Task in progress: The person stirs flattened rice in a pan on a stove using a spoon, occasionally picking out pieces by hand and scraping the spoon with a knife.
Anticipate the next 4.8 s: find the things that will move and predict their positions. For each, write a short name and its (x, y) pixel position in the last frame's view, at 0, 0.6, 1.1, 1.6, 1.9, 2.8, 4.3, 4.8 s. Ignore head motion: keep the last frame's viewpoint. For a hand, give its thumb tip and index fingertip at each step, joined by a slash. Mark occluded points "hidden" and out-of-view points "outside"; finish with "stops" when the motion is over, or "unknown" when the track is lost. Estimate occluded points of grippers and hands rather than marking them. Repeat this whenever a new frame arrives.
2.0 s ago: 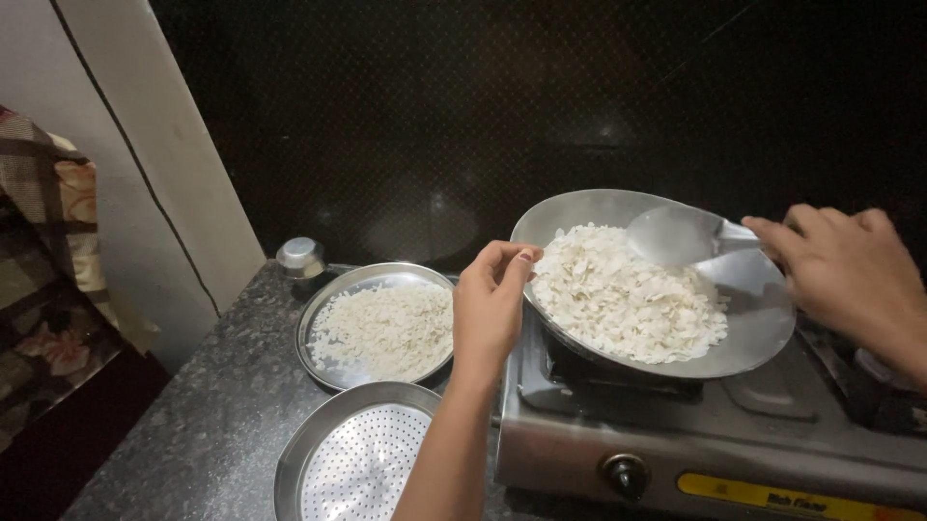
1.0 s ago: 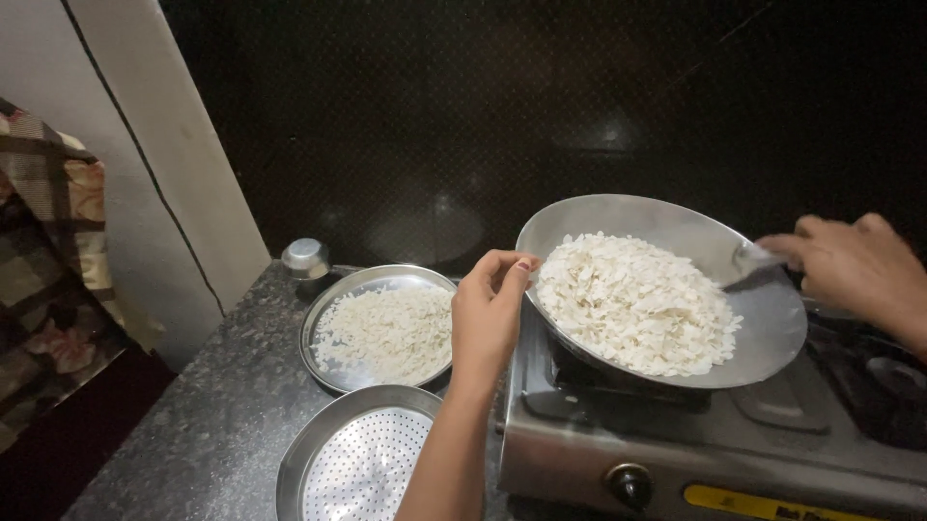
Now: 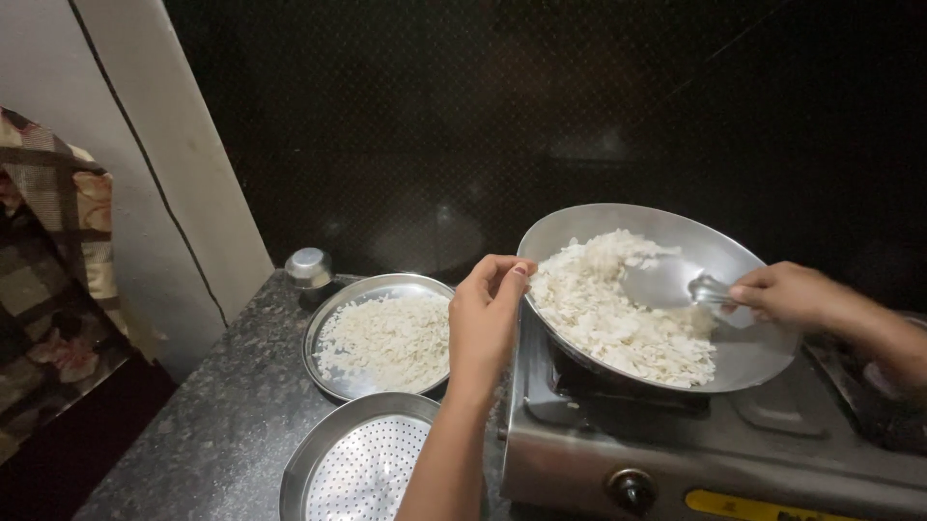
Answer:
steel serving spoon: (692, 287) (770, 262) (649, 233) (650, 284) (722, 324) (699, 284) (695, 333) (681, 270)
left hand: (519, 267)/(528, 265) (518, 268)/(529, 269) (513, 274)/(524, 272) (509, 273)/(521, 272) (515, 271)/(527, 271) (517, 269)/(529, 269) (540, 265)/(550, 264) (537, 266)/(547, 264)
right hand: (734, 293)/(734, 305) (834, 267)/(829, 244) (710, 242)/(685, 229) (704, 263)/(691, 260) (783, 295)/(759, 291) (763, 298)/(754, 280) (709, 330)/(720, 327) (743, 293)/(748, 296)

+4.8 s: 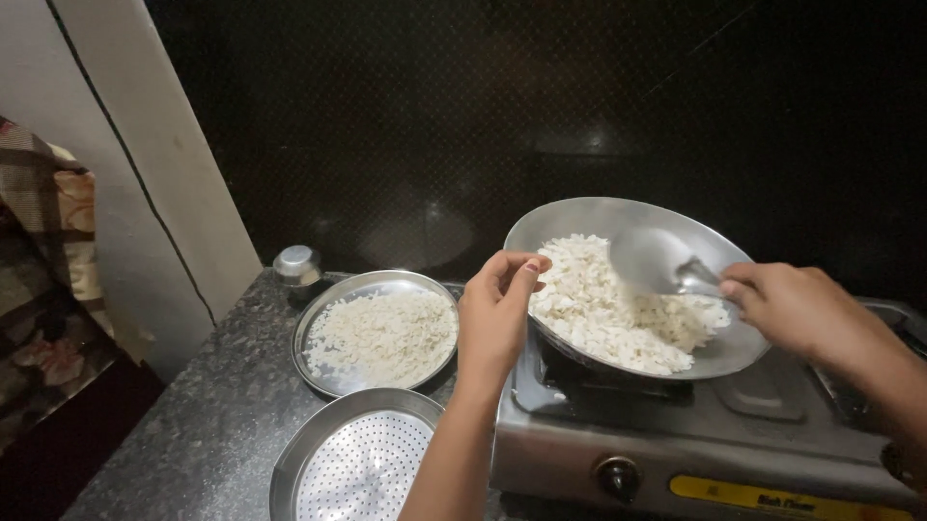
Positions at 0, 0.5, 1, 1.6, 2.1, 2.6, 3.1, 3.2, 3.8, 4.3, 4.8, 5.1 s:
steel serving spoon: (674, 266) (640, 339) (693, 334) (712, 235) (639, 228) (662, 286) (709, 217) (708, 234) (672, 295) (711, 273) (748, 319) (664, 331)
left hand: (531, 263)/(541, 262) (532, 265)/(544, 264) (534, 264)/(546, 263) (532, 264)/(544, 263) (507, 266)/(520, 265) (506, 268)/(519, 268) (511, 266)/(524, 266) (512, 268)/(526, 267) (516, 263)/(529, 263) (520, 261)/(534, 260) stops
right hand: (735, 289)/(740, 291) (692, 348)/(682, 346) (747, 337)/(761, 353) (795, 261)/(784, 241) (705, 232)/(681, 224) (737, 249)/(711, 251) (791, 225)/(767, 206) (788, 234)/(759, 213) (706, 292)/(711, 294) (773, 268)/(769, 265) (794, 317)/(781, 303) (693, 342)/(689, 336)

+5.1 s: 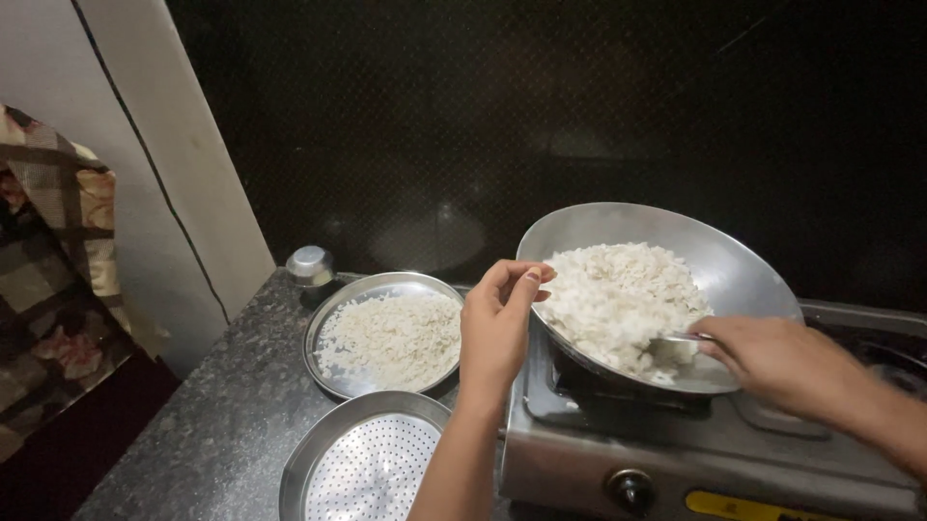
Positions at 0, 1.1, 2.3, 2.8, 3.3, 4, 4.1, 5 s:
steel serving spoon: (675, 343) (739, 274) (624, 265) (701, 268) (658, 293) (622, 308) (623, 309) (638, 320)
left hand: (533, 271)/(545, 270) (535, 273)/(548, 271) (554, 272)/(568, 269) stops
right hand: (705, 355)/(701, 349) (796, 291)/(801, 291) (691, 282)/(689, 274) (760, 278)/(760, 273) (721, 301)/(716, 295) (707, 310)/(699, 300) (708, 312)/(699, 304) (699, 308)/(722, 338)

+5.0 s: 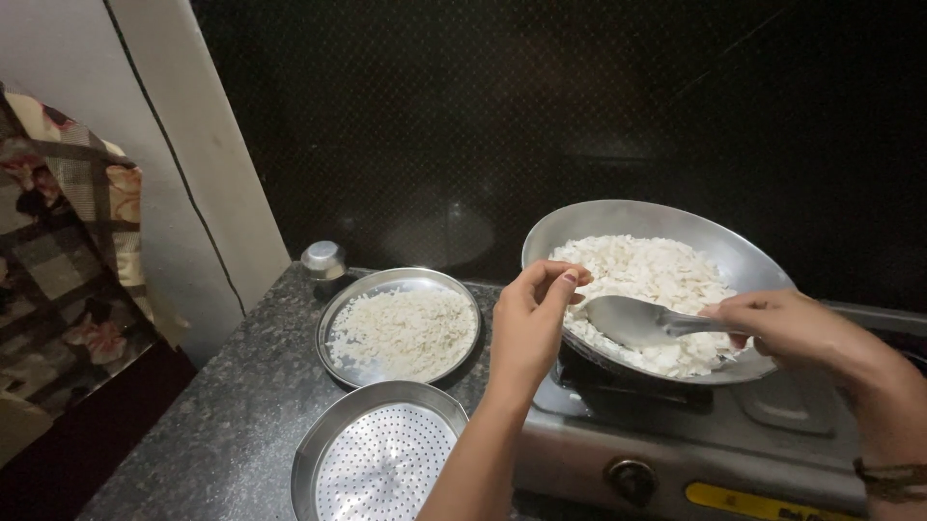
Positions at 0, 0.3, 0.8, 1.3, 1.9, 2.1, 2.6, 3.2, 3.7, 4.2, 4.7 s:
steel serving spoon: (652, 323) (664, 330) (683, 295) (737, 233) (722, 293) (724, 305) (690, 284) (796, 294) (680, 321) (739, 244) (706, 233)
left hand: (571, 273)/(582, 273) (566, 271)/(577, 270) (567, 272)/(578, 269) (565, 271)/(576, 272) (560, 272)/(573, 273) (556, 273)/(569, 274) (555, 274)/(569, 273) (572, 272)/(583, 271) (571, 271)/(584, 272) (565, 270)/(579, 269) (549, 269)/(562, 270)
right hand: (714, 311)/(737, 343) (735, 321)/(757, 340) (747, 311)/(757, 299) (806, 238)/(815, 240) (765, 301)/(761, 283) (753, 309)/(747, 301) (740, 288)/(740, 307) (861, 283)/(842, 258) (720, 328)/(730, 338) (812, 254)/(815, 250) (766, 252)/(761, 219)

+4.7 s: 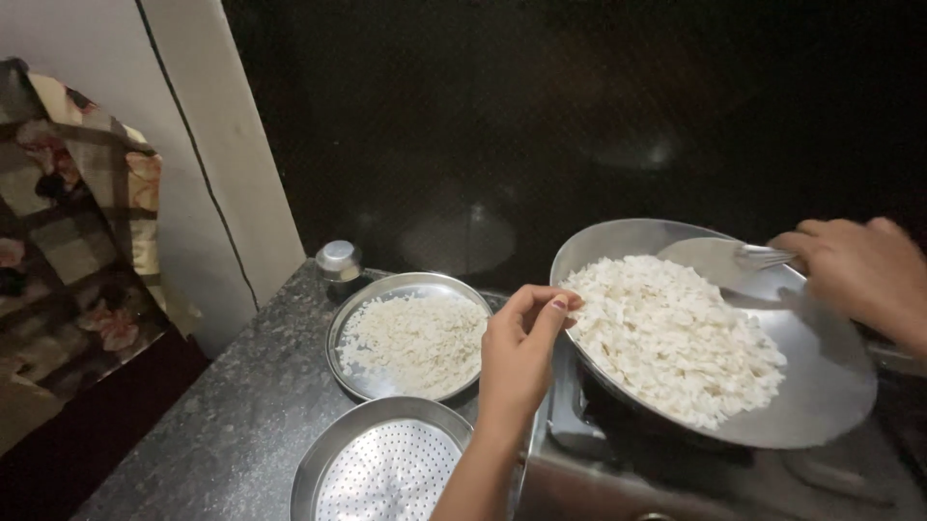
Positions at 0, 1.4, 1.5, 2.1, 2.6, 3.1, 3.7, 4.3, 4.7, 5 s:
steel serving spoon: (733, 259) (759, 341) (734, 351) (774, 298) (810, 387) (736, 315) (659, 358) (759, 356) (742, 299) (797, 269)
left hand: (561, 297)/(575, 298) (572, 296)/(587, 299) (574, 298)/(588, 299) (584, 298)/(598, 297) (590, 295)/(604, 294) (582, 296)/(597, 295) (589, 294)/(603, 293) (588, 293)/(600, 293) (592, 294)/(606, 294) (582, 294)/(596, 294)
right hand: (800, 285)/(795, 248) (780, 345)/(775, 332) (763, 354)/(763, 345) (839, 316)/(847, 311) (866, 393)/(854, 373) (786, 343)/(787, 355) (733, 395)/(727, 388) (819, 397)/(819, 375) (851, 341)/(846, 321) (881, 287)/(869, 277)

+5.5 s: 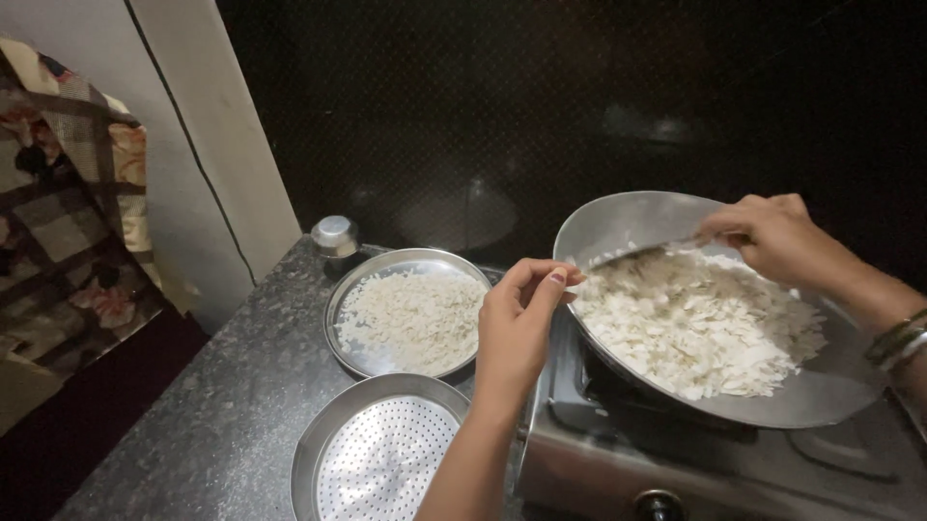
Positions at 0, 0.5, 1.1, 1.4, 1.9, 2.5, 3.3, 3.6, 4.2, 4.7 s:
steel serving spoon: (652, 249) (789, 220) (753, 330) (702, 304) (741, 267) (732, 247) (747, 233) (738, 240) (723, 251) (698, 214)
left hand: (558, 270)/(573, 269) (572, 271)/(586, 273) (580, 274)/(596, 275) (587, 280)/(602, 279) (745, 332)/(705, 314) (747, 311)/(788, 349) (751, 318)/(781, 356) (742, 319)/(781, 356) (789, 352)/(773, 388) (763, 305)/(756, 337)
right hand: (744, 241)/(710, 230) (890, 231)/(860, 212) (764, 341)/(773, 333) (741, 319)/(737, 336) (803, 327)/(790, 309) (744, 389)/(773, 307) (687, 440)/(782, 311) (675, 437)/(777, 318) (673, 448)/(725, 351) (660, 414)/(719, 306)

